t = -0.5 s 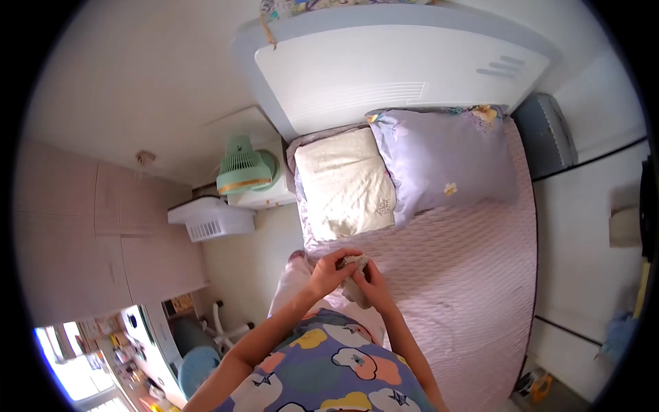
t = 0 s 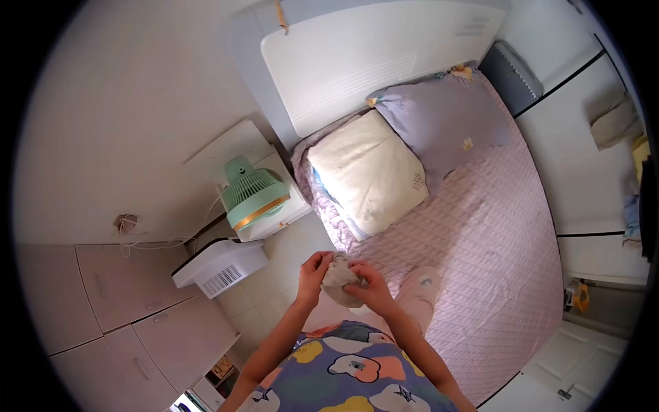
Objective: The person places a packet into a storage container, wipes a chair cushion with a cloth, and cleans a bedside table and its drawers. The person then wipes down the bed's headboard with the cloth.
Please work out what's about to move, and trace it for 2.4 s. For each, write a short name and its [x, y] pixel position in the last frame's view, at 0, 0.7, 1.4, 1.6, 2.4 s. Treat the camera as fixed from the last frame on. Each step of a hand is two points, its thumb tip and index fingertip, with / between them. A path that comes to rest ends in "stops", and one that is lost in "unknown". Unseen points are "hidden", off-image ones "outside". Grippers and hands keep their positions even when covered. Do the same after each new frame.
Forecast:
crumpled white cloth: [342, 281] [283, 171] [288, 84] [282, 93] [269, 256]
left hand: [329, 254]/[334, 251] [263, 190]/[275, 180] [252, 168]/[263, 165] [255, 173]/[264, 169] [246, 318]/[247, 311]
right hand: [346, 288]/[346, 273] [288, 175]/[289, 155] [294, 91]/[286, 82] [292, 96]/[283, 89] [269, 257]/[257, 254]

